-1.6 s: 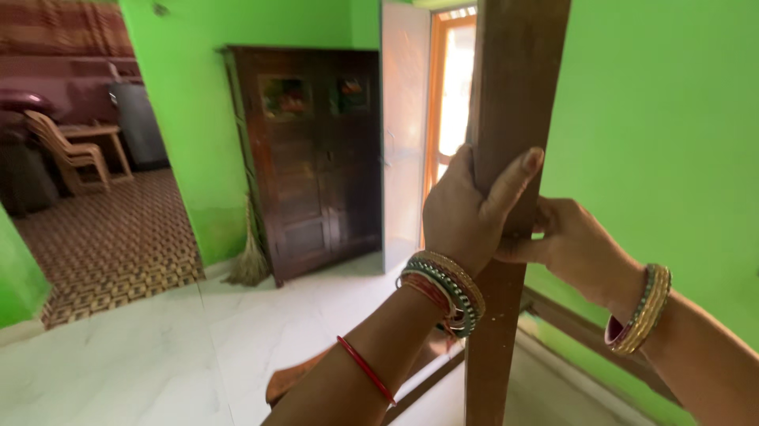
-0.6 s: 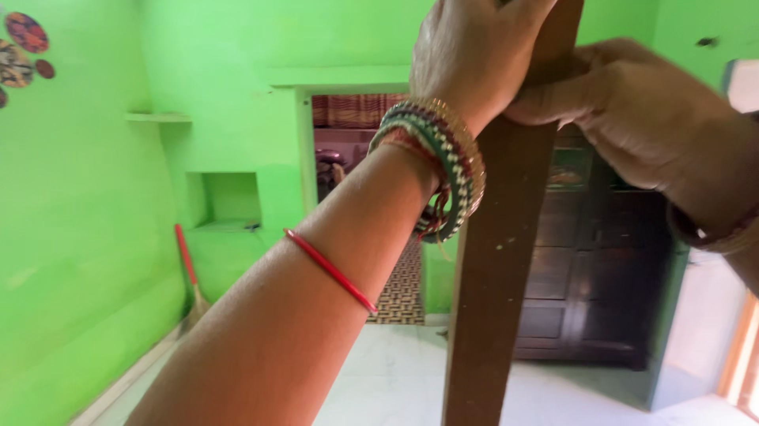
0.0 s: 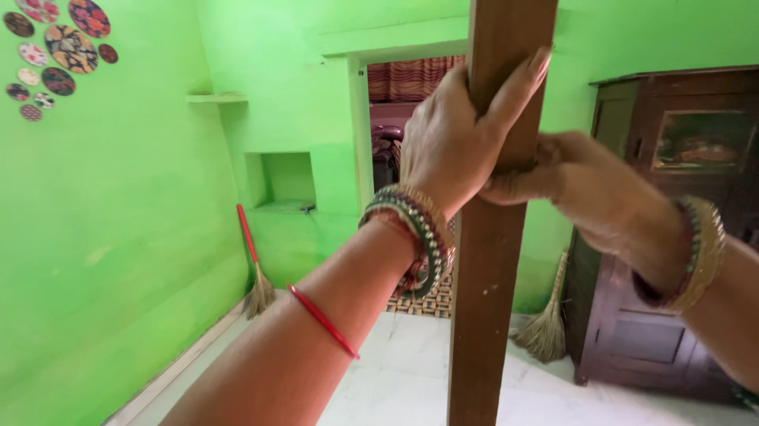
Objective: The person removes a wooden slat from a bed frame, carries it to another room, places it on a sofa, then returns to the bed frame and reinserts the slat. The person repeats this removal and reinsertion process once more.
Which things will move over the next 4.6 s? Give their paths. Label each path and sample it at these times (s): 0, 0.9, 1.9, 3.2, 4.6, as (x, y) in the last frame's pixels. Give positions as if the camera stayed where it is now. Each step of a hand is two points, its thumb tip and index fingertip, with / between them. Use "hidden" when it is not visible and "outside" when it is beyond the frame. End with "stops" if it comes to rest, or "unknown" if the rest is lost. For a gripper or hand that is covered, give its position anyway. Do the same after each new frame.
brown wooden bed slat: (493, 237) (402, 234) (422, 210) (422, 168) (411, 153)
left hand: (542, 69)/(490, 90) (401, 197)/(401, 203) (423, 188)/(420, 191) (425, 162)/(422, 163) (412, 144)/(410, 146)
right hand: (494, 190)/(479, 178) (405, 239)/(409, 237) (422, 214)/(424, 212) (422, 177)/(421, 178) (411, 160)/(410, 158)

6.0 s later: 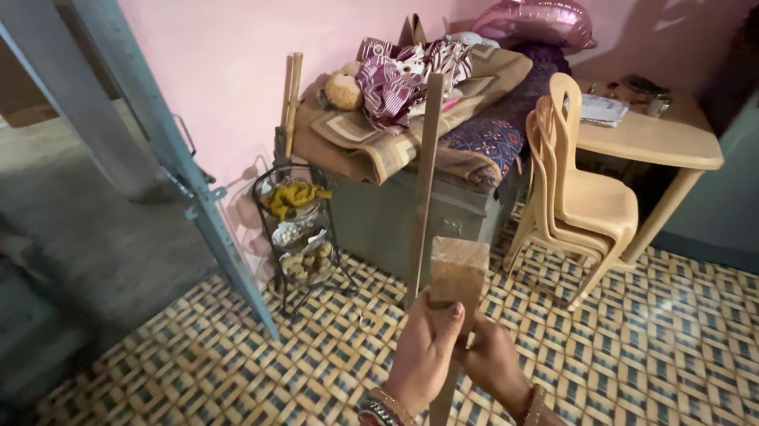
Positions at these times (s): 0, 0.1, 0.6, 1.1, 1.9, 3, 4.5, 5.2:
brown wooden bed slat: (452, 337) (444, 317) (415, 256) (427, 217) (448, 187) (438, 173) (438, 163) (423, 143)
left hand: (458, 304)/(442, 285) (445, 278)/(437, 266) (410, 214)/(421, 220) (426, 189)/(431, 197) (444, 157)/(445, 168) (450, 148)/(418, 127) (447, 152)/(418, 130) (439, 162)/(413, 138)
right hand: (448, 339)/(450, 321) (441, 323)/(444, 305) (419, 269)/(422, 255) (422, 219)/(430, 210) (447, 197)/(451, 183) (456, 181)/(458, 176) (446, 177)/(464, 164) (483, 154)/(505, 144)

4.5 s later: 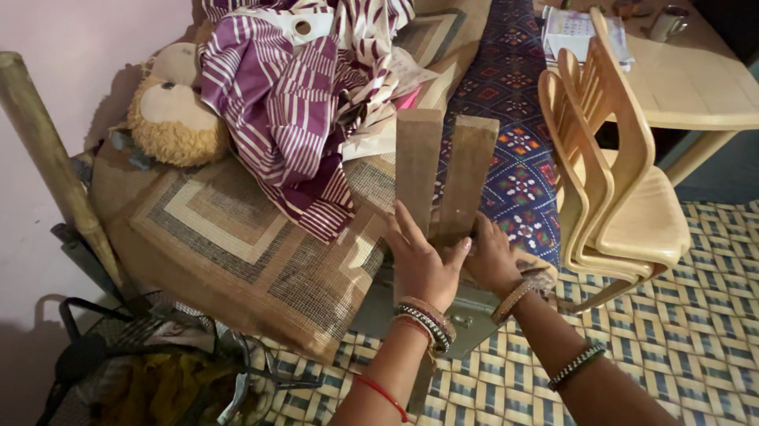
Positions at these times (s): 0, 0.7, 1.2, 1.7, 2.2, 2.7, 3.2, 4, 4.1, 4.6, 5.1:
brown wooden bed slat: (448, 254) (412, 227) (355, 242) hidden hidden hidden hidden hidden hidden hidden hidden
left hand: (468, 239)/(391, 199) (451, 255)/(386, 217) (536, 339)/(513, 268) outside unknown
right hand: (448, 247)/(469, 210) (564, 254)/(605, 224) (644, 401)/(684, 369) outside unknown

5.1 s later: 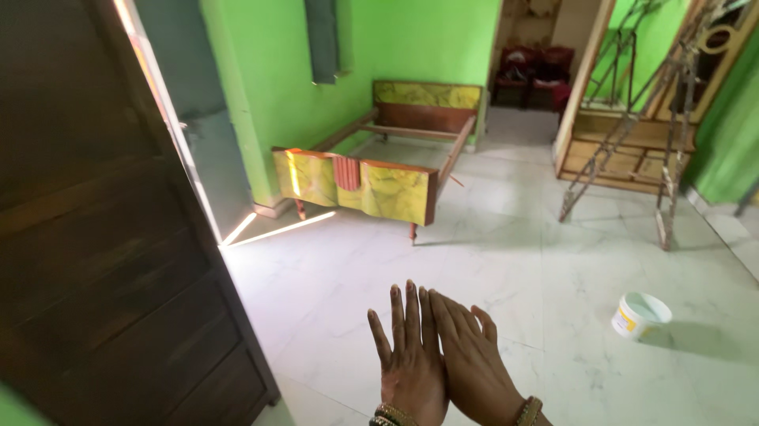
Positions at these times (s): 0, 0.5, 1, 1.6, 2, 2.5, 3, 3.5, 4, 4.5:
left hand: (437, 349)/(423, 290) (445, 213)/(437, 182) (449, 181)/(440, 155) (438, 147)/(430, 130) (423, 137)/(412, 123) (411, 128)/(400, 116) (424, 117)/(415, 106) (432, 101)/(422, 89) (427, 97)/(416, 88) (416, 99)/(405, 95)
right hand: (443, 350)/(434, 292) (450, 216)/(445, 185) (451, 180)/(446, 155) (439, 147)/(434, 131) (421, 136)/(414, 125) (412, 126)/(404, 118) (424, 114)/(419, 106) (431, 98)/(426, 90) (426, 96)/(422, 91) (413, 99)/(410, 101)

